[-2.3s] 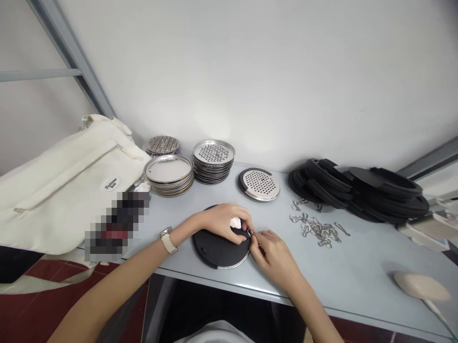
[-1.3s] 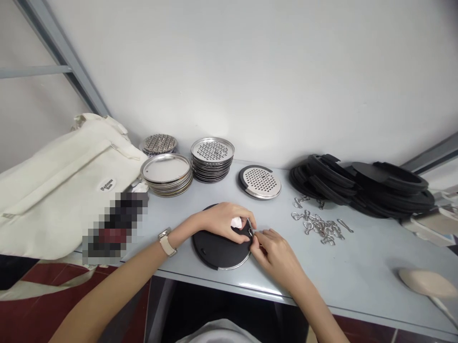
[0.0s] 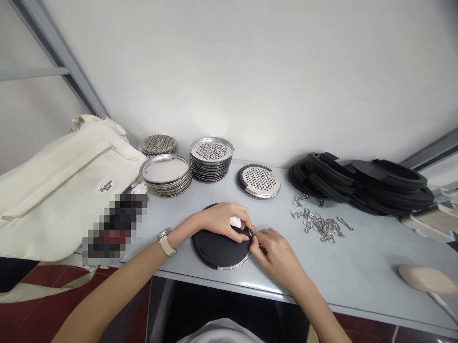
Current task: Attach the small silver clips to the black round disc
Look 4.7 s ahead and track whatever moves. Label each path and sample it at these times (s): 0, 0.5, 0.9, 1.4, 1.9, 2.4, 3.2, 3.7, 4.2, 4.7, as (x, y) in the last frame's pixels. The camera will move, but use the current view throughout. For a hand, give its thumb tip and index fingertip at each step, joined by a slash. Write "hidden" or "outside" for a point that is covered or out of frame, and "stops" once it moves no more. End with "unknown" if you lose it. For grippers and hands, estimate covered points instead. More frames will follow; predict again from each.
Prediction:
crumpled white tissue: (235, 222) (235, 223) (236, 222) (241, 226) stops

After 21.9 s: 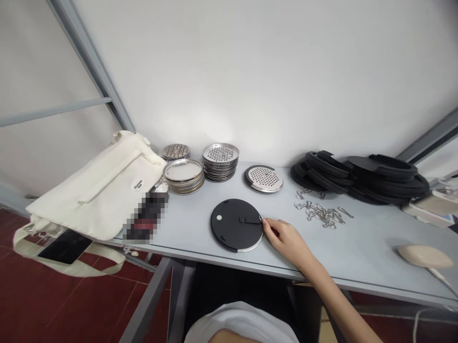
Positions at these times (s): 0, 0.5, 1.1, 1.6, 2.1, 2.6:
crumpled white tissue: hidden hidden (295, 269) (253, 213) (251, 215) (247, 210)
right hand: (263, 223)/(268, 237) (264, 223)/(265, 236) (263, 227)/(265, 234) stops

